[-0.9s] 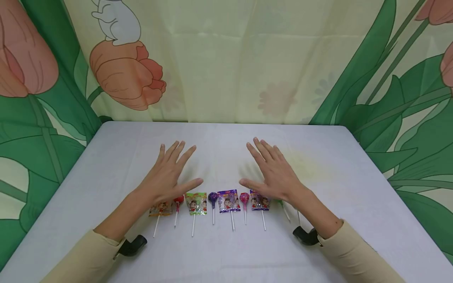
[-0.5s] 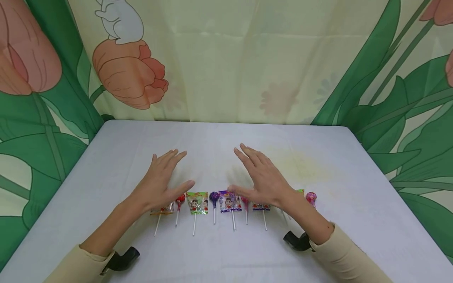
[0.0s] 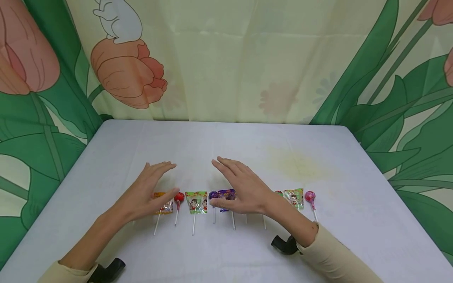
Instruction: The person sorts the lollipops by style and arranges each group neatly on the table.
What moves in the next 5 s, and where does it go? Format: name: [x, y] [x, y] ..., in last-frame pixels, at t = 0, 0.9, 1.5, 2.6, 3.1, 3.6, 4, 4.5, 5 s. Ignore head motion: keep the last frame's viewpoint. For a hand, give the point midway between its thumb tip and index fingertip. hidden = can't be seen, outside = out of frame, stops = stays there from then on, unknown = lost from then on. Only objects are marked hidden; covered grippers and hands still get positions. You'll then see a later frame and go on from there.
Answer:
lollipop in orange square wrapper: [163, 205] [163, 205] [161, 204] [162, 203] [162, 203] [162, 201] [161, 195] [162, 182] [165, 169]
left hand: [178, 179] [168, 201] [166, 207] [166, 206] [166, 205] [167, 203] [166, 197] [167, 184] [170, 172]
right hand: [213, 181] [197, 204] [196, 208] stops

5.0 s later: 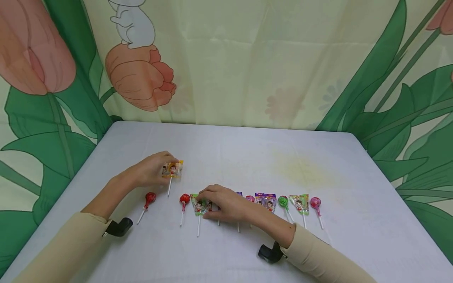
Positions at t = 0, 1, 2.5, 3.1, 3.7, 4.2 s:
lollipop in orange square wrapper: [173, 170] [176, 156] stops
lollipop in green square wrapper: [202, 205] [201, 205] [201, 205] [201, 205] [202, 203] [203, 192]
left hand: [177, 173] [179, 158] stops
right hand: [202, 210] [202, 210] [201, 210] [200, 208] [202, 205] [204, 194]

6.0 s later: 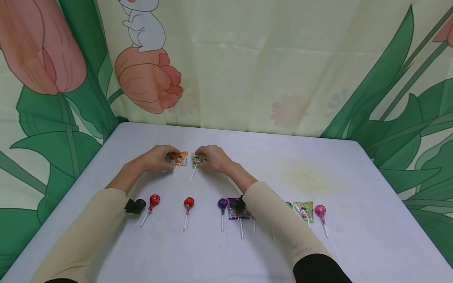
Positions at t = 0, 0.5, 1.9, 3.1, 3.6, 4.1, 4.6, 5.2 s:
right hand: [199, 160] [197, 157] [205, 164] [218, 186] [225, 195] [235, 204] [242, 208] [241, 211]

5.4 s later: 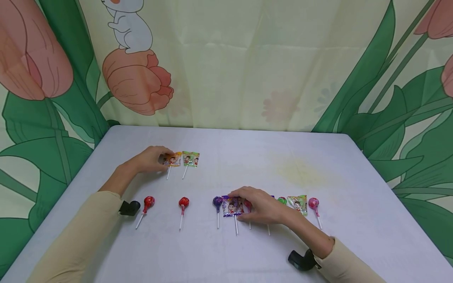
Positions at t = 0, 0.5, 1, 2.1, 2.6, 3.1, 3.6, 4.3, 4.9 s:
lollipop in purple square wrapper: [233, 206] [233, 205] [233, 203] [230, 186] [223, 174] [216, 167] [212, 162] [209, 162] [208, 161]
right hand: [235, 208] [235, 207] [235, 205] [233, 187] [226, 176] [219, 169] [214, 165] [211, 163] [210, 164]

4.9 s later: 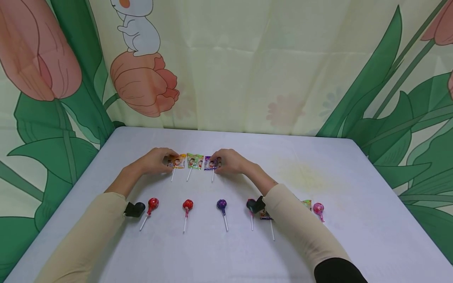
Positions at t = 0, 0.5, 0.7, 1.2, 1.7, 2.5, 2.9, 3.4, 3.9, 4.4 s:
right hand: [214, 166] [217, 167] [217, 167] [219, 166] [224, 168] [233, 179] [240, 184] [245, 192] [251, 197] [258, 201]

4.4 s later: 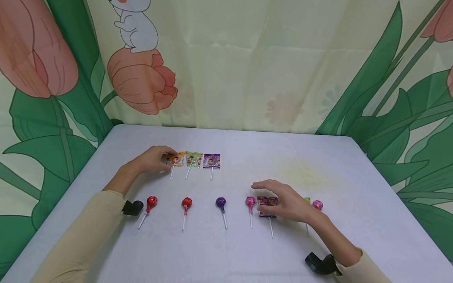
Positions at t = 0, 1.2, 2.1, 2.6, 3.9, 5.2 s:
lollipop in purple square wrapper: [268, 207] [268, 208] [268, 206] [267, 205] [257, 179] [234, 165]
right hand: [257, 199] [270, 211] [269, 209] [269, 208] [260, 182] [236, 166]

